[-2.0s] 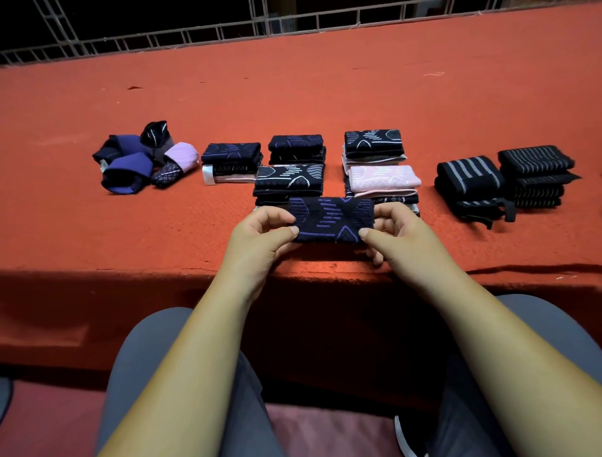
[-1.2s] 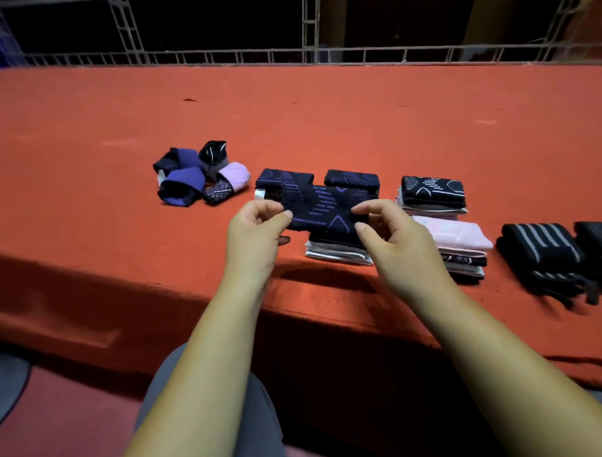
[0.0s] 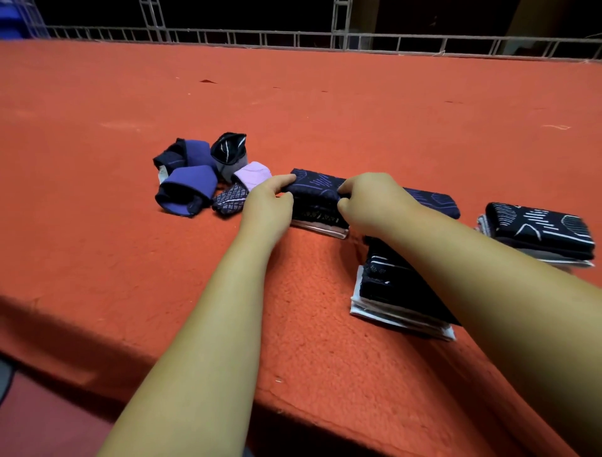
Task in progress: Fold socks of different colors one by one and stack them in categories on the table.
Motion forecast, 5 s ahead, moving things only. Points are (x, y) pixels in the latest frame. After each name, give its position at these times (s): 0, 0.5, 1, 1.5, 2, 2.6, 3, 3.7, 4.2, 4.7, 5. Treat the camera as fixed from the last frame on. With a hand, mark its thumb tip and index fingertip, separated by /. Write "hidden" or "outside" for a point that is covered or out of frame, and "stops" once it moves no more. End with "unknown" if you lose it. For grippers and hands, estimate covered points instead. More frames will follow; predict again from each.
black and pink patterned sock: (241, 187) (241, 187) (238, 216) (416, 371) outside (454, 448) outside outside outside outside outside
left hand: (285, 197)/(295, 175) (237, 227)/(243, 215) (225, 245)/(233, 235) (392, 408)/(383, 390) (479, 428)/(478, 412) (298, 321)/(306, 333) (422, 397)/(456, 418) outside/(434, 438) (432, 435)/(451, 443) outside (475, 452)/(457, 416)
right hand: (343, 197)/(342, 205) (299, 232)/(301, 243) (293, 309)/(284, 324) (421, 349)/(386, 352) outside/(544, 455) outside outside outside outside outside outside

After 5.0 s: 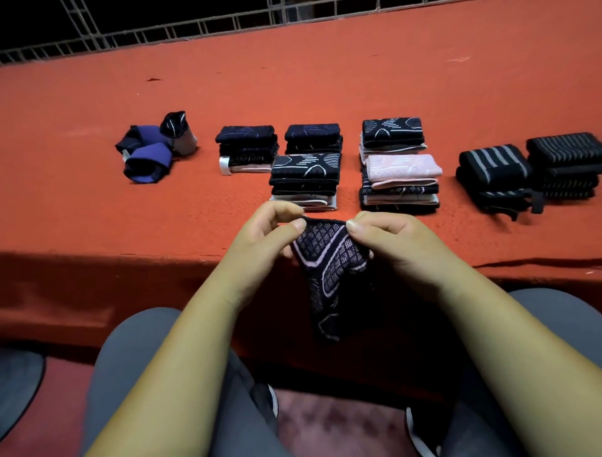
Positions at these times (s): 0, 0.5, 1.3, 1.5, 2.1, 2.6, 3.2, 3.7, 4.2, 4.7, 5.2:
black and pink patterned sock: (332, 271) (342, 270) (336, 257) (339, 249) (330, 243) (331, 261) (334, 259) (327, 245) (332, 245) (333, 239) (332, 233)
left hand: (301, 225)/(303, 221) (323, 251)/(320, 226) (306, 226)/(308, 228) (311, 227)/(312, 221) (295, 222)/(306, 205) (300, 227)/(294, 215) (318, 244)/(312, 226) (308, 227)/(307, 209) (309, 235)/(308, 218) (297, 244)/(307, 218) (293, 228)/(297, 219)
right hand: (347, 227)/(358, 252) (349, 226)/(348, 200) (360, 218)/(350, 224) (359, 219)/(352, 224) (366, 223)/(352, 212) (371, 229)/(352, 213) (356, 242)/(356, 226) (352, 230)/(350, 237) (354, 225)/(348, 224) (360, 228)/(347, 212) (363, 229)/(349, 208)

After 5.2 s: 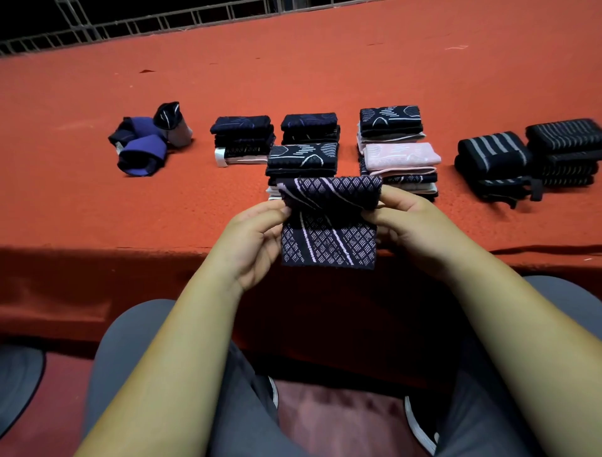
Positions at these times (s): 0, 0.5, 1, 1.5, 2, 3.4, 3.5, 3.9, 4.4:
black and pink patterned sock: (329, 222) (331, 230) (326, 222) (326, 218) (304, 202) (229, 185) stops
left hand: (290, 218)/(294, 209) (282, 199)/(305, 206) (299, 226)/(303, 205) (304, 227)/(301, 215) (268, 220)/(261, 201) (196, 191)/(206, 184) (190, 191)/(200, 185) (159, 197)/(166, 199) (149, 187)/(158, 176)
right hand: (361, 218)/(346, 197) (379, 219)/(344, 211) (348, 226)/(338, 212) (349, 215)/(347, 201) (322, 211)/(342, 199) (232, 209)/(238, 193) (227, 208)/(230, 198) (222, 211)/(224, 211) (223, 212)/(227, 214)

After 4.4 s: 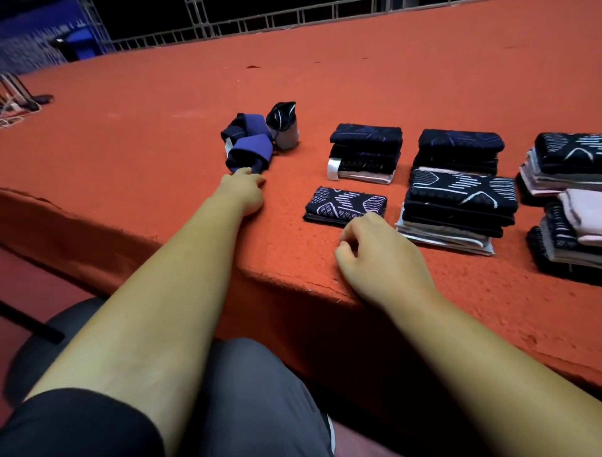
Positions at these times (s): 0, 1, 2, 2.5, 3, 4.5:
navy and purple patterned sock: (249, 154) (276, 189) (542, 296) (510, 258) outside (592, 308)
left hand: (253, 191)/(262, 178) (266, 195)/(269, 180) (477, 263)/(502, 243) (355, 233)/(364, 213) outside/(594, 317) (521, 343)/(597, 262)
right hand: (344, 243)/(346, 245) (345, 251)/(345, 255) outside outside outside outside

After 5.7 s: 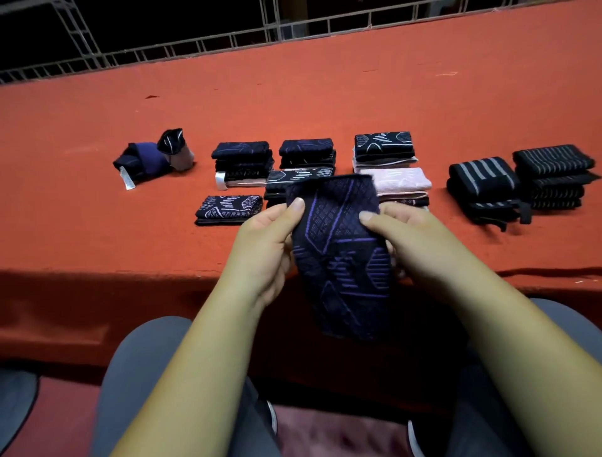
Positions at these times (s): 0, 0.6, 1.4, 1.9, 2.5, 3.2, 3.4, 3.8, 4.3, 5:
navy and purple patterned sock: (340, 254) (339, 254) (339, 271) (331, 262) (332, 252) (337, 249) (336, 247) (330, 237) (325, 229) (225, 197)
left hand: (302, 204)/(317, 212) (307, 236)/(314, 228) (299, 243)/(304, 239) (307, 242)/(306, 218) (310, 242)/(310, 225) (294, 231)/(315, 234) (304, 236)/(319, 236) (301, 237)/(305, 219) (298, 242)/(298, 226) (193, 210)/(197, 199)
right hand: (360, 214)/(370, 233) (364, 233)/(361, 229) (372, 240)/(361, 246) (349, 256)/(342, 247) (355, 247)/(345, 231) (385, 245)/(349, 231) (363, 246)/(347, 224) (351, 241)/(341, 233) (348, 238)/(342, 225) (262, 216)/(245, 202)

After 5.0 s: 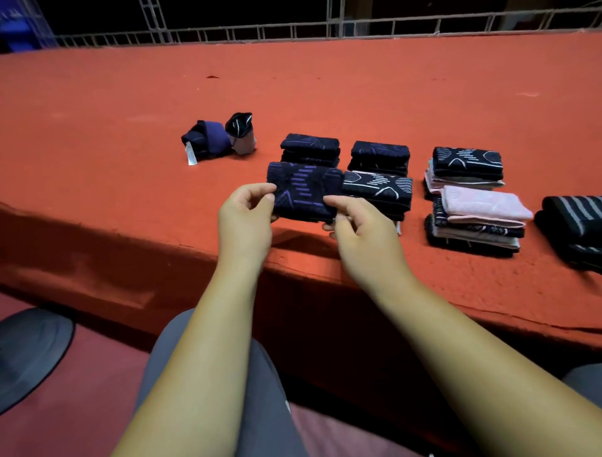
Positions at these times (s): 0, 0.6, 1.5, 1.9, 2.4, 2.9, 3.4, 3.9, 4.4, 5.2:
navy and purple patterned sock: (305, 191) (294, 194) stops
navy and purple sock with white tag: (206, 139) (206, 139) (206, 139) (206, 139) (207, 140) (208, 171) (261, 226) (391, 276) (420, 248) (424, 310)
left hand: (266, 199)/(273, 189) (268, 214)/(269, 188) (205, 195)/(218, 191) (193, 171)/(197, 153) (197, 163)/(201, 144) (194, 162)/(194, 157) (262, 187)/(264, 194) (398, 202)/(390, 238) (354, 200)/(372, 229) (357, 255)/(367, 253)
right hand: (341, 218)/(324, 200) (307, 229)/(312, 198) (252, 223)/(245, 228) (246, 223)/(241, 228) (248, 224)/(245, 229) (249, 226)/(249, 229) (294, 218)/(317, 217) (416, 272)/(427, 290) (498, 262)/(483, 276) (453, 266)/(442, 276)

